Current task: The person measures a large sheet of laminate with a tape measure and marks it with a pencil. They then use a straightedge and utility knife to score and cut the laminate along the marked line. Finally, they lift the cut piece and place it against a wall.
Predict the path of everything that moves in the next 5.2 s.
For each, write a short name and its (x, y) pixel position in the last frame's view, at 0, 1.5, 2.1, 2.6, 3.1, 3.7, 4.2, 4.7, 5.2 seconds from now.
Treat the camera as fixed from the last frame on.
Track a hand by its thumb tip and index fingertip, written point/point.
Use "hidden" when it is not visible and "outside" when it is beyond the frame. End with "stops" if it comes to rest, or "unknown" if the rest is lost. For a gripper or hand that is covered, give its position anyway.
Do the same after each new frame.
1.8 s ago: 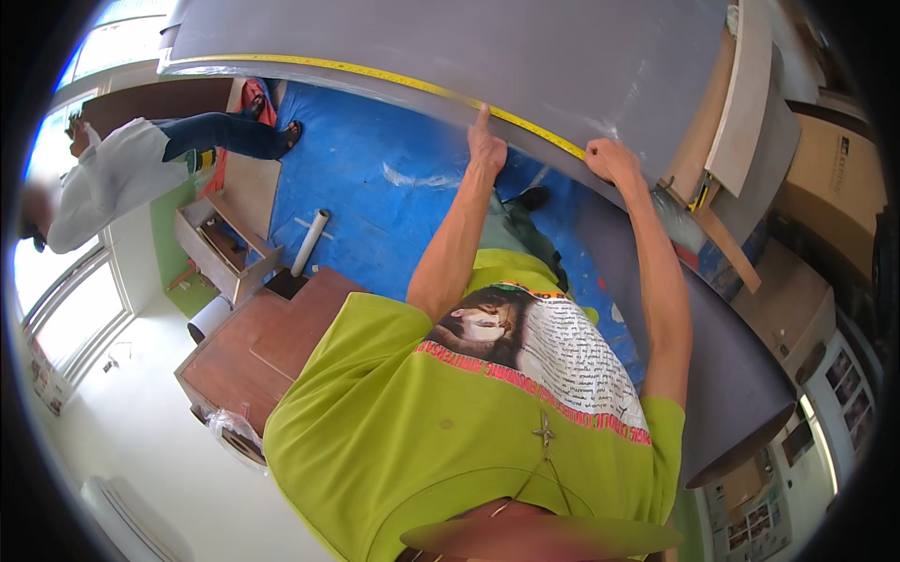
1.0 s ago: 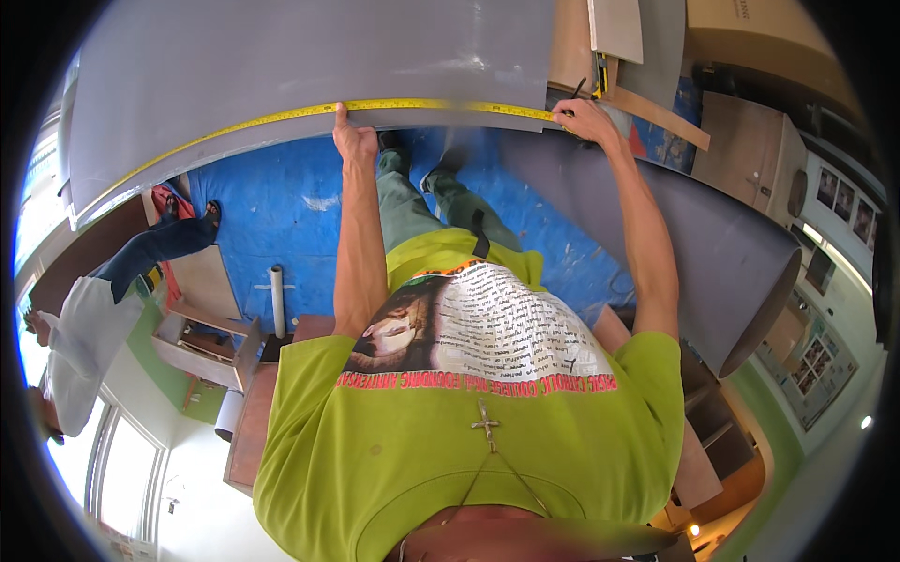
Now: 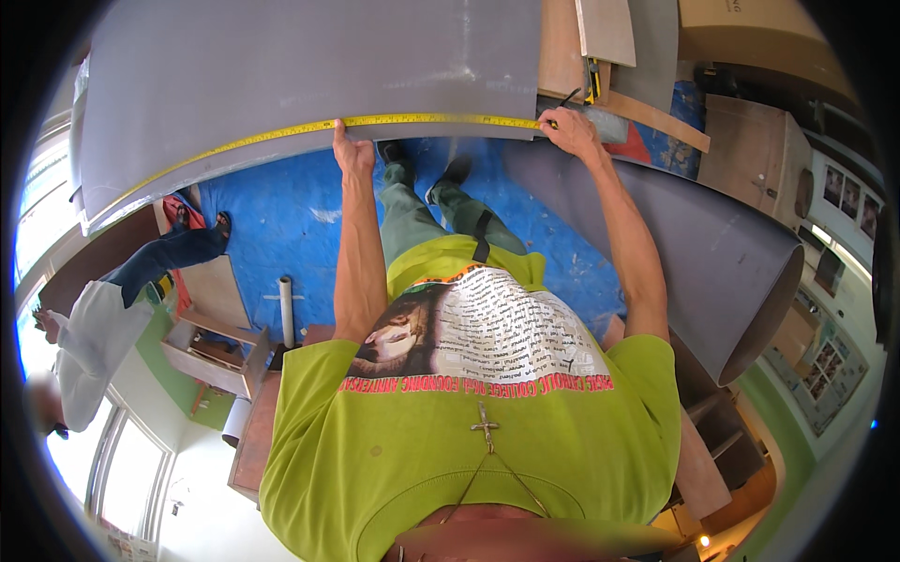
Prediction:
yellow tape measure: (550, 125) (544, 126) (541, 121) (547, 125) (549, 124) (550, 129) (560, 124) (536, 65) outside
left hand: (336, 119)/(340, 110) (334, 121)/(341, 114) (326, 130)/(335, 127) (255, 146)/(272, 132) (253, 142)/(252, 148) (247, 146)/(251, 141) (239, 157)/(245, 157) (171, 134)/(172, 132) outside
right hand: (545, 125)/(542, 121) (540, 124)/(539, 121) (538, 119)/(539, 115) (548, 124)/(548, 120) (545, 125)/(548, 123) (544, 128)/(545, 126) (558, 127)/(560, 127) (547, 82)/(548, 79) outside

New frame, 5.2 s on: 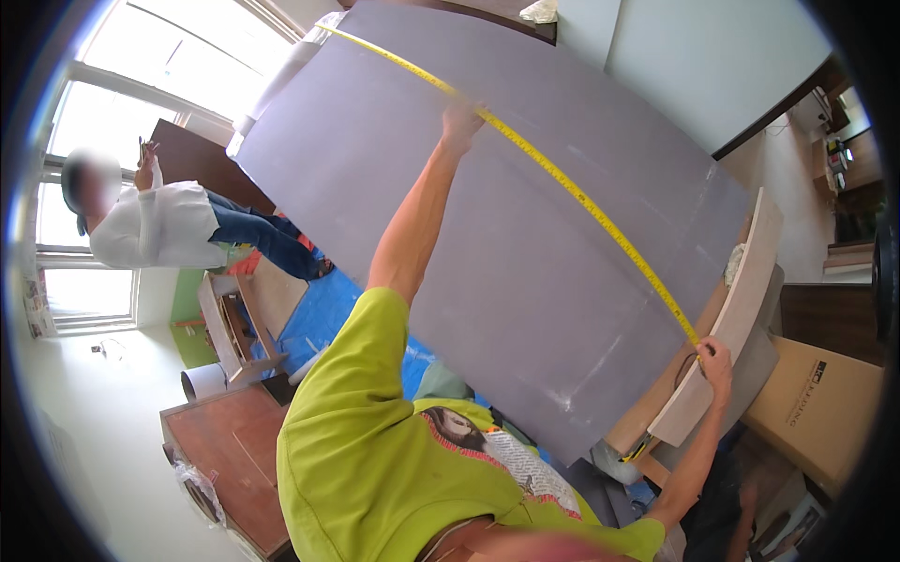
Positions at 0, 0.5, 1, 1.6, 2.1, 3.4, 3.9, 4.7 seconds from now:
yellow tape measure: (706, 350) (734, 269) (741, 243) (741, 230) (731, 243) (737, 218) (749, 230) (749, 227)
left hand: (472, 100)/(472, 97) (522, 74)/(522, 72) (545, 70)/(541, 66) (701, 185)/(701, 183) (700, 181)/(697, 180) (698, 176)/(696, 173) (709, 173)/(709, 168) (731, 197)/(732, 191)
right hand: (700, 346)/(702, 346) (733, 276)/(735, 280) (739, 244)/(737, 247) (739, 229)/(741, 228) (749, 239)/(765, 230) (729, 218)/(737, 198) (742, 227)/(746, 212) (743, 222)/(746, 209)

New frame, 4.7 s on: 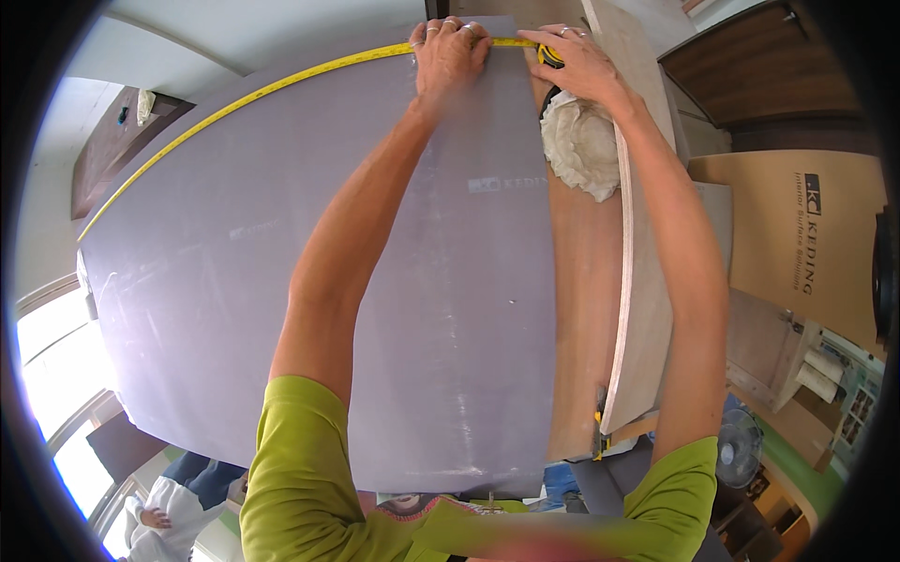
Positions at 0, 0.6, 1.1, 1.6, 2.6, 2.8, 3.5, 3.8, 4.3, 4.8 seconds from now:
yellow pencil: hidden hidden hidden hidden (550, 23) (550, 24) (548, 26) (548, 25) (547, 25) outside
right hand: (534, 58)/(524, 35) (555, 50)/(537, 23) (535, 51)/(522, 27) (770, 463)/(801, 452) (543, 20)/(543, 26) (542, 23)/(543, 28) (538, 26)/(541, 27) (539, 25)/(543, 28) (537, 22)/(540, 26) (563, 5)/(567, 3)

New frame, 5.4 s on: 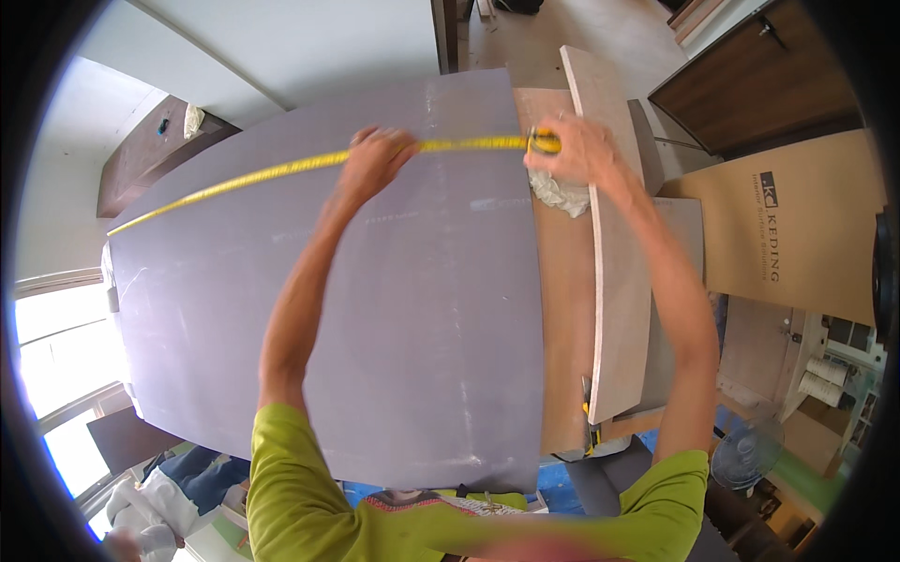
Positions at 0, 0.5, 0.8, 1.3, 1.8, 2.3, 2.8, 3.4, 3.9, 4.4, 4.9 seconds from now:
yellow tape measure: (546, 142) (422, 302) (475, 373) (520, 462) (536, 472) (544, 481) (513, 486) (641, 421) (642, 406) (631, 409) (631, 409)
long pale plywood board: (622, 239) (622, 239) (622, 239) (622, 239) (622, 239) (622, 239) (622, 239) (622, 239) (622, 239) (616, 266) (619, 313)
left hand: (412, 150)/(411, 142) (221, 313)/(216, 318) (256, 397)/(254, 396) (332, 451)/(324, 444) (398, 482)/(381, 473) (434, 476)/(416, 462) (456, 480)/(450, 470) (485, 491)/(494, 477) (504, 465)/(509, 449) (492, 443)/(496, 432) (474, 460)/(481, 453)
right hand: (533, 159)/(545, 135) (413, 325)/(423, 299) (465, 401)/(475, 369) (507, 489)/(527, 461) (523, 492)/(539, 461) (530, 496)/(551, 468) (497, 503)/(514, 477) (629, 406)/(644, 405) (627, 392)/(654, 387) (629, 300)/(635, 292) (639, 308)/(630, 305)

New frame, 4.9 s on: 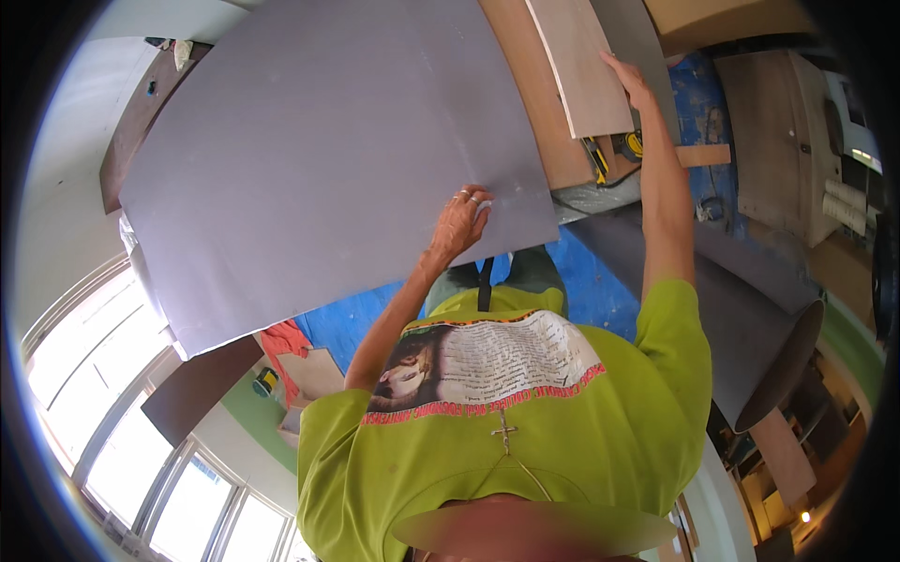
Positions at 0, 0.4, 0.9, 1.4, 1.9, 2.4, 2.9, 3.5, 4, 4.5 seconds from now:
yellow pencil: hidden (617, 71) (504, 90) (531, 149) (538, 162) (534, 164) (536, 165) (530, 172) stops
long pale plywood board: (579, 49) (562, 30) (446, 42) (450, 53) (465, 54) (463, 53) (466, 68) (464, 72) (464, 55) (462, 55)
left hand: (486, 211)/(489, 199) (485, 135)/(482, 126) (422, 62)/(416, 68) (427, 73)/(419, 78) (438, 78)/(432, 81) (435, 78)/(432, 80) (437, 78)/(428, 78) (438, 84)/(414, 81) (446, 90)/(423, 81) (444, 91)/(420, 81)
right hand: (601, 51)/(600, 63) (606, 64)/(605, 84) (500, 89)/(504, 102) (521, 151)/(531, 150) (532, 159)/(535, 161) (530, 161)/(530, 162) (531, 166)/(532, 161) stops

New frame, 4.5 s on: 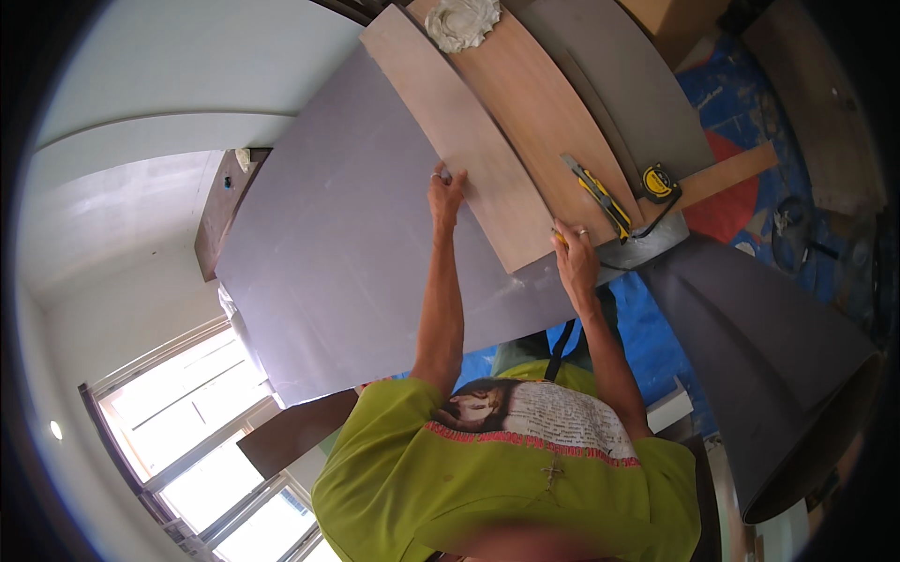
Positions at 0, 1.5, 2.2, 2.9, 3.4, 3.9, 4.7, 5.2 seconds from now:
yellow pencil: (558, 236) (566, 244) (567, 243) (570, 242) (568, 243) (565, 234) (593, 250) (491, 42)
long pale plywood board: (464, 136) (469, 143) (470, 137) (486, 159) (478, 158) (475, 149) (484, 150) (484, 148)
left hand: (465, 171)/(445, 164) (462, 168)/(445, 160) (466, 169)/(446, 163) (462, 162)/(444, 155) (459, 164)/(442, 156) (459, 164)/(446, 156) (479, 185)/(455, 177) (479, 172)/(457, 159)
right hand: (554, 237)/(558, 222) (560, 247)/(565, 232) (561, 246)/(565, 230) (556, 245)/(567, 237) (557, 243)/(563, 231) (552, 233)/(561, 231) (582, 255)/(596, 248) (496, 54)/(493, 38)

